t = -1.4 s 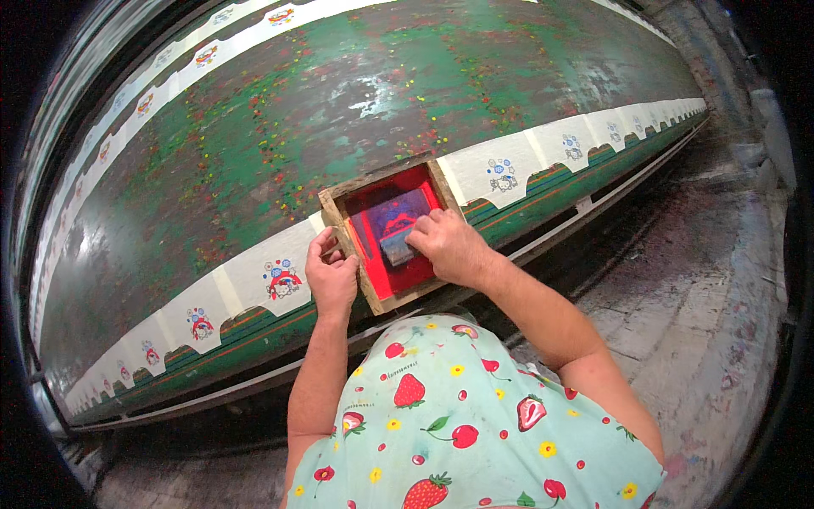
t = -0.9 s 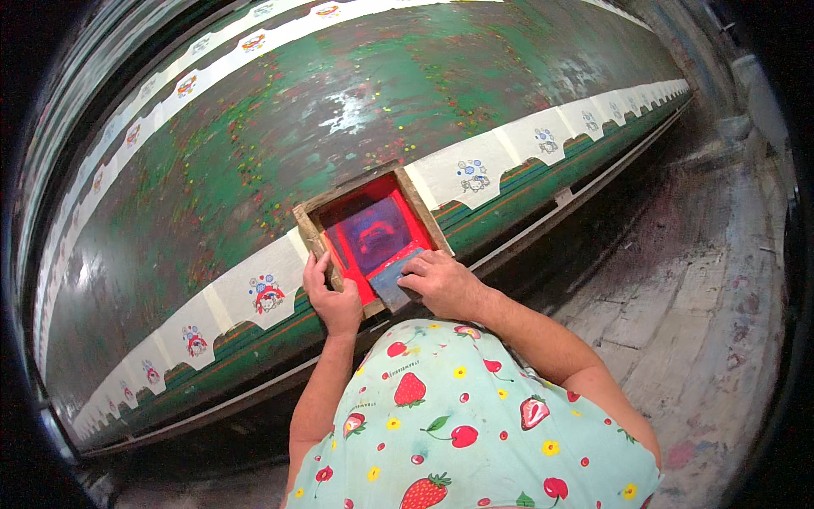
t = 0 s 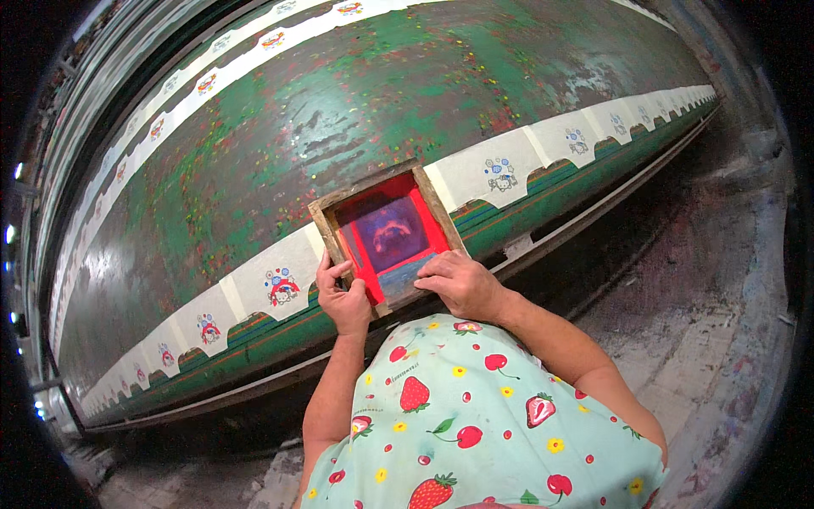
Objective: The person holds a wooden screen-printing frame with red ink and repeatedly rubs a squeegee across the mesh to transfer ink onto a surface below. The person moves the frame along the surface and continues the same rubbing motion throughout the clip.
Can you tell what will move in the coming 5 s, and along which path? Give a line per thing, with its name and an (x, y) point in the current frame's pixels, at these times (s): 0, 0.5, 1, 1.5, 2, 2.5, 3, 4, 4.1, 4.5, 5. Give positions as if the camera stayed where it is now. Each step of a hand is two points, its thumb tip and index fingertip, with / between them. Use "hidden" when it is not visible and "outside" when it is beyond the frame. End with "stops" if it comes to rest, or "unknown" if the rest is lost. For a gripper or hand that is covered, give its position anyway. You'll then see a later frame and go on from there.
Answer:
wooden screen-printing frame: (388, 237) (385, 235) (386, 237) (394, 238) (397, 240) (395, 238) (393, 230) (497, 181) (496, 181) (484, 187) (487, 187)
blue-gray squeegee: (406, 279) (403, 276) (401, 281) (381, 218) (382, 222) (405, 277) (419, 278) (525, 222) (525, 222) (521, 223) (517, 223)
left hand: (354, 280)/(348, 264) (353, 280)/(348, 267) (351, 281)/(346, 268) (352, 269)/(340, 255) (356, 267)/(340, 245) (356, 265)/(340, 244) (361, 275)/(353, 254) (458, 225)/(455, 209) stops
right hand: (434, 292)/(421, 285) (436, 284)/(421, 276) (423, 288)/(419, 281) (404, 216)/(391, 214) (412, 221)/(392, 216) (428, 285)/(413, 274) (454, 276)/(452, 253) (556, 227)/(556, 207) (557, 228)/(556, 207) (547, 241)/(543, 223) (538, 220)/(525, 211)

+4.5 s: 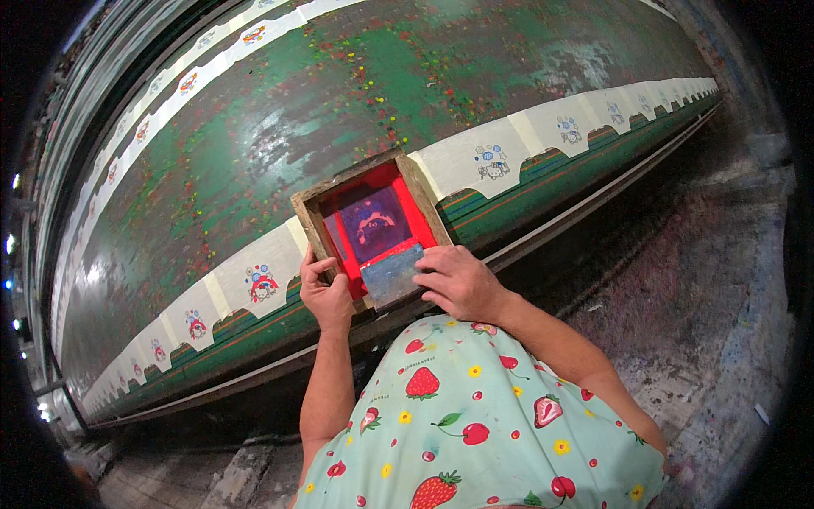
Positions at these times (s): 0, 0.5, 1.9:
right hand: (431, 295)/(419, 278) (418, 271)/(403, 261) (421, 291)/(400, 278)

